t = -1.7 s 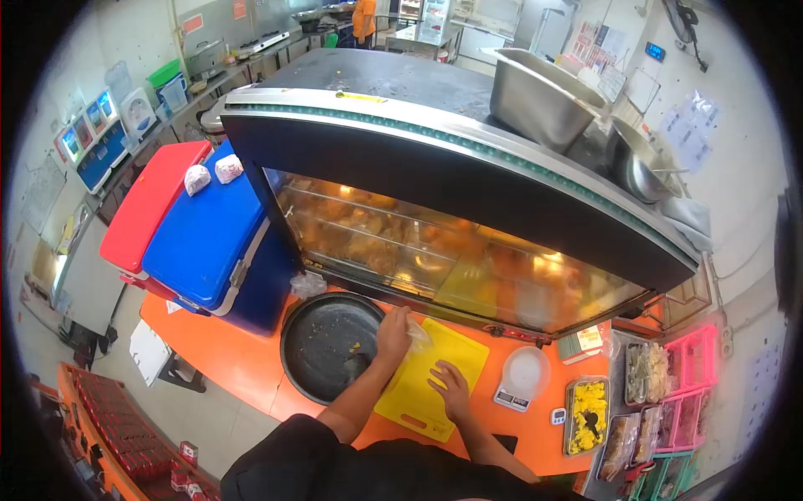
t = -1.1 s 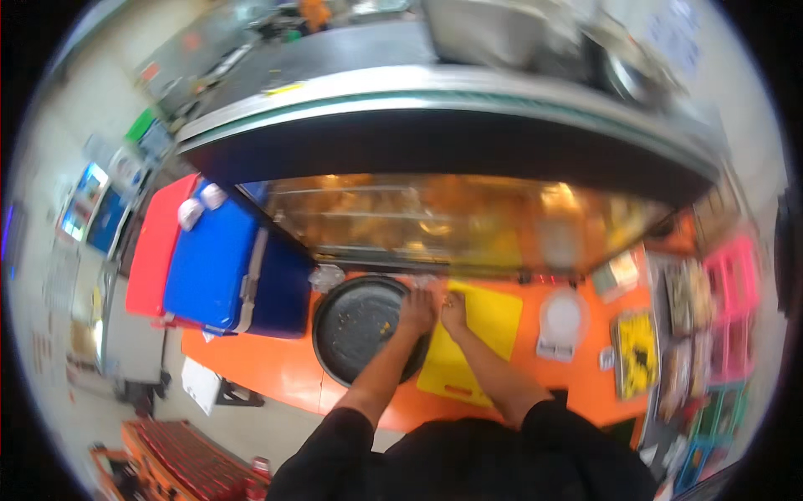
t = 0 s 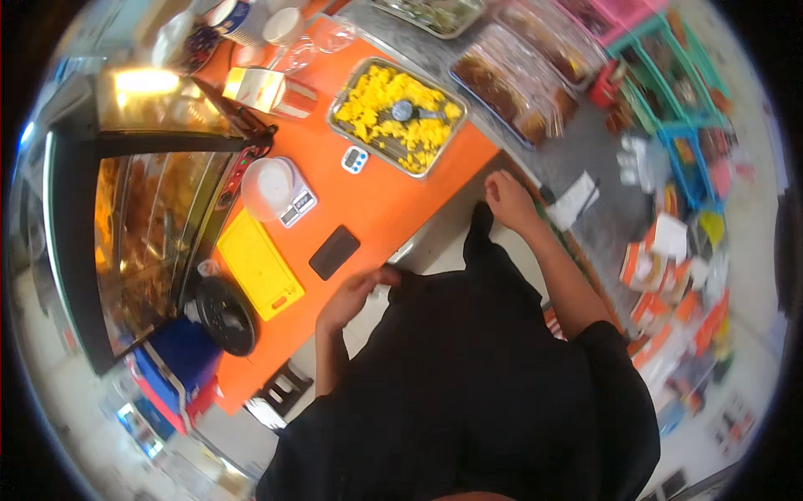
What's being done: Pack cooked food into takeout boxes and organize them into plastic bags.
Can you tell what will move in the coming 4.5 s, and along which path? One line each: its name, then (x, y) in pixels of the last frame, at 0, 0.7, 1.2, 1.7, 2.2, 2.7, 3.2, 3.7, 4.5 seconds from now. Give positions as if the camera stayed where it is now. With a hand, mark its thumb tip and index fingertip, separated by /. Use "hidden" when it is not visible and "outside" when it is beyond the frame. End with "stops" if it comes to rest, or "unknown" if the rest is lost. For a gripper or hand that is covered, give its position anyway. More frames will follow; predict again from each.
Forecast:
metal tray of scrambled eggs: (397, 116) (397, 116) (404, 121) (395, 116) (399, 109) (476, 104) (599, 166) (643, 219) (658, 222)
black serving scoop: (406, 111) (406, 111) (364, 105) (360, 116) (381, 101) (471, 86) (631, 186) (661, 237) (678, 249)
left hand: (376, 287)/(386, 281) (333, 123)/(363, 110) (411, 164)/(397, 163) (409, 152)/(386, 137) (405, 151)/(386, 135) (465, 157)/(451, 128) (589, 217)/(583, 180) (637, 261)/(636, 234) (654, 263)/(653, 235)
right hand: (486, 188)/(489, 186) (427, 107)/(429, 105) (392, 114)/(391, 109) (385, 128)/(384, 127) (399, 97)/(397, 101) (499, 105)/(503, 106) (638, 217)/(637, 212) (664, 244)/(657, 242) (672, 269)/(672, 269)

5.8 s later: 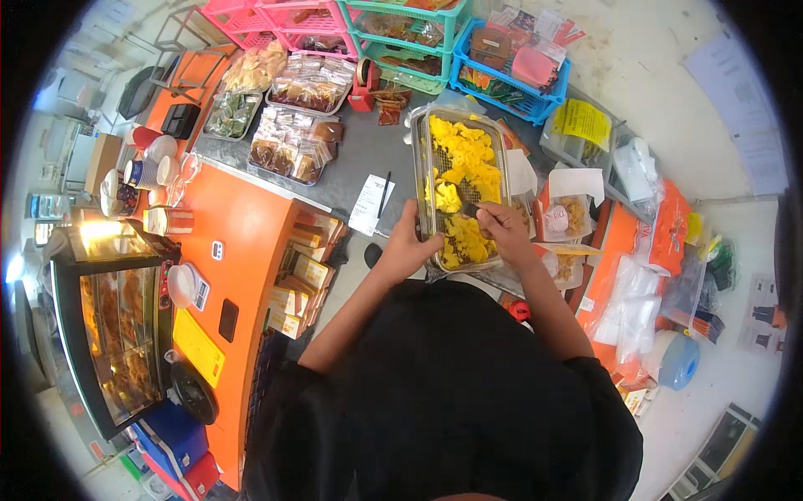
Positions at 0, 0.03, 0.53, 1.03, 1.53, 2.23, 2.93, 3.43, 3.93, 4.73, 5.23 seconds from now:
metal tray of scrambled eggs: (462, 190) (461, 191) (437, 208) (349, 243) (339, 259) (426, 260) (522, 245) (470, 275) (431, 302) (396, 363) (401, 380)
black serving scoop: (468, 197) (467, 197) (483, 208) (491, 225) (511, 218) (405, 276) (526, 241) (572, 205) (565, 191) (370, 349) (352, 389)
left hand: (438, 233)/(428, 210) (438, 233)/(428, 210) (406, 253)/(399, 225) (322, 292)/(314, 268) (315, 309)/(305, 282) (398, 310)/(394, 279) (501, 292)/(489, 269) (451, 336)/(434, 309) (423, 361)/(399, 340) (418, 398)/(392, 385) (422, 410)/(400, 399)
right hand: (478, 213)/(469, 211) (478, 214)/(468, 211) (510, 218)/(498, 221) (497, 249)/(500, 237) (505, 240)/(509, 232) (413, 301)/(415, 292) (547, 250)/(540, 248) (584, 206)/(583, 211) (570, 196)/(571, 193) (387, 364)/(386, 353) (383, 394)/(373, 387)

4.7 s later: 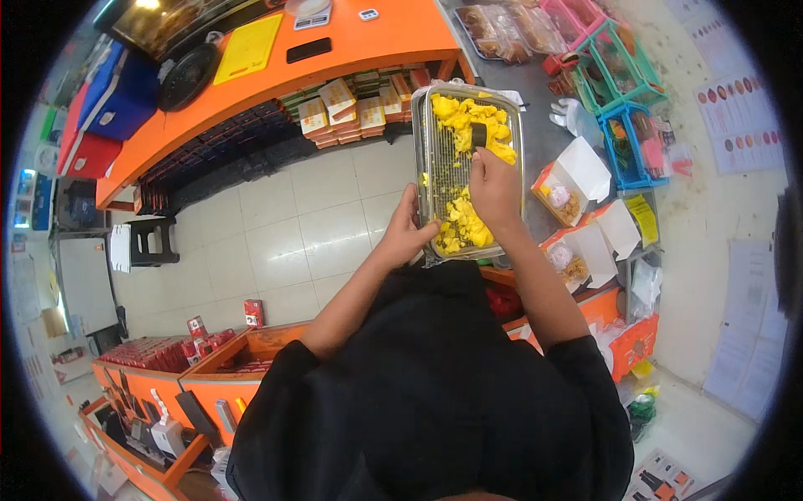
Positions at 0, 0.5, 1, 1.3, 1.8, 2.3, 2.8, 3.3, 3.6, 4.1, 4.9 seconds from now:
metal tray of scrambled eggs: (469, 172) (461, 177) (464, 182) (460, 178) (467, 185) (468, 182) (472, 183) (484, 189) (482, 186) (478, 193) (429, 177)
black serving scoop: (478, 137) (432, 145) (481, 152) (497, 157) (471, 175) (507, 164) (519, 168) (520, 179) (506, 173) (501, 182) (586, 241)
left hand: (439, 221)/(432, 189) (433, 234)/(427, 205) (440, 232)/(433, 209) (442, 227)/(435, 205) (451, 229)/(444, 209) (453, 222)/(446, 198) (464, 225)/(456, 201) (472, 229)/(465, 204) (473, 228)/(465, 208) (466, 230)/(457, 209) (427, 209)/(422, 187)
right hand: (476, 158)/(476, 155) (447, 172)/(443, 161) (501, 167)/(494, 173) (499, 183)/(499, 176) (474, 196)/(472, 189) (517, 181)/(510, 184) (524, 188)/(514, 188) (508, 198)/(507, 195) (501, 194)/(499, 188) (502, 200)/(496, 197) (566, 259)/(570, 254)

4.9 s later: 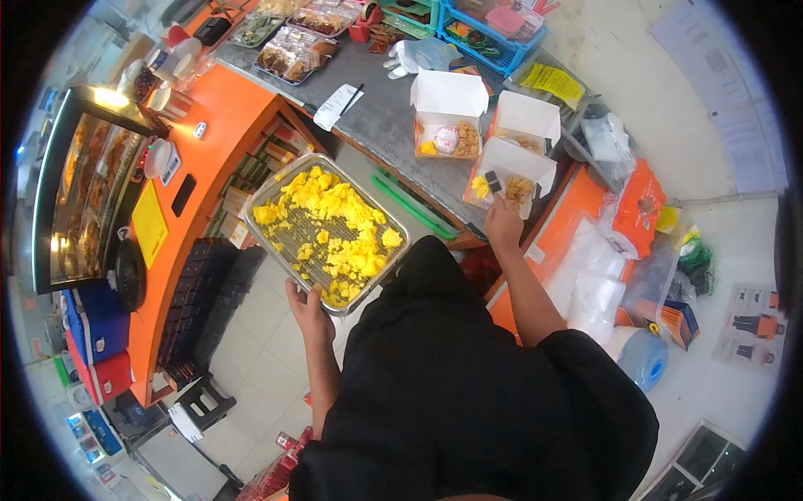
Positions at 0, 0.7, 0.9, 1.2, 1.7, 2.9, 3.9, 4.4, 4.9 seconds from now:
metal tray of scrambled eggs: (325, 232) (346, 225) (340, 219) (329, 199) (332, 185) (210, 86) stops
black serving scoop: (493, 183) (359, 212) (216, 82) stops
left hand: (318, 285)/(305, 269) (332, 280)/(317, 265) (330, 279)/(315, 264) (326, 264)/(307, 249) (318, 265)/(301, 241) (251, 176)/(258, 177) (372, 148)/(389, 127) (333, 45)/(331, 48) (272, 28)/(260, 19)
right hand: (495, 205)/(497, 195) (393, 226)/(383, 213) (391, 221)/(378, 198) (412, 209)/(408, 204) (387, 232)/(379, 234) (334, 144)/(342, 144) (384, 146)/(397, 126) (373, 158)/(376, 146) (384, 186)/(387, 181)

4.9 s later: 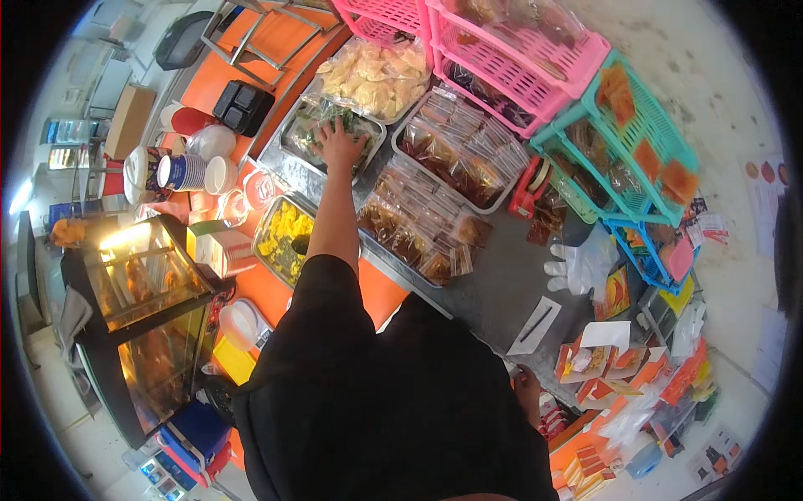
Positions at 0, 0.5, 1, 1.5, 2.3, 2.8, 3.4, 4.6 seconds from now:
small packet of greens: hidden hidden (339, 110) (458, 168) (610, 390) (610, 390) hidden hidden
small packet of greens: hidden hidden (336, 112) (448, 164) (602, 316) (633, 373) (634, 361) hidden
small packet of greens: hidden hidden (335, 112) (446, 163) (602, 317) (594, 334) (582, 355) hidden
left hand: (359, 133)/(338, 117) (348, 122)/(338, 116) (341, 123)/(324, 117) (453, 176)/(458, 173) (611, 350)/(613, 339) (632, 390)/(648, 377) (405, 180)/(406, 174) (444, 157)/(442, 154)
right hand: (520, 375)/(521, 365) (536, 369)/(539, 358) (531, 382)/(534, 372) (535, 368)/(537, 355) (589, 417)/(603, 419) (504, 419)/(504, 417) (503, 384)/(503, 381) (585, 201)/(592, 192)

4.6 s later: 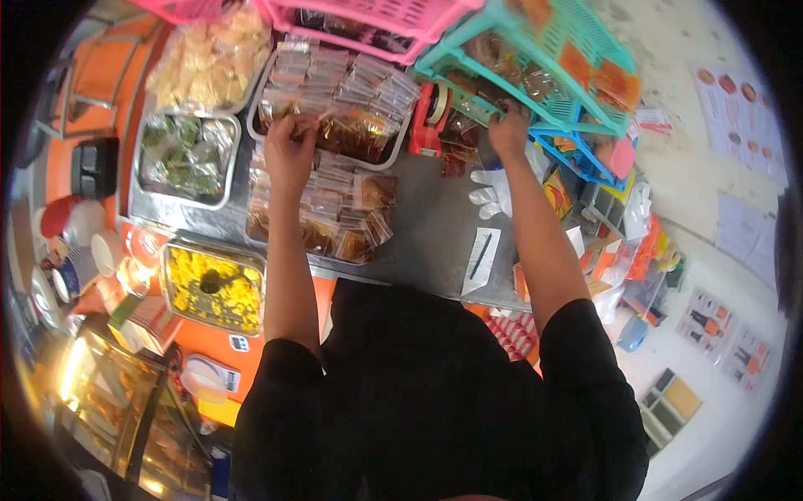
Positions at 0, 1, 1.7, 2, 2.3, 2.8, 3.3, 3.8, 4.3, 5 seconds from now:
clear packet of red-brown sauce: hidden hidden (504, 105) (479, 200) (483, 200) (436, 179) (441, 223) (434, 207) (465, 212) (563, 295)
clear packet of red-brown sauce: hidden hidden hidden hidden hidden (509, 111) (522, 146) (534, 187) (544, 232) (575, 331)
left hand: (313, 126)/(309, 122) (395, 275)/(391, 271) (393, 270)/(391, 263) (458, 193)/(458, 169) (467, 198)/(469, 189) (414, 191)/(414, 184) (418, 237)/(423, 229) (408, 217)/(413, 209) (442, 210)/(440, 202) (556, 288)/(556, 287)
right hand: (495, 114)/(501, 102) (497, 66)/(503, 62) (512, 114)/(512, 108) (500, 200)/(497, 195) (491, 210)/(492, 199) (506, 130)/(510, 117) (511, 104)/(518, 98) (506, 116)/(507, 110) (577, 239)/(570, 233) (583, 341)/(582, 339)

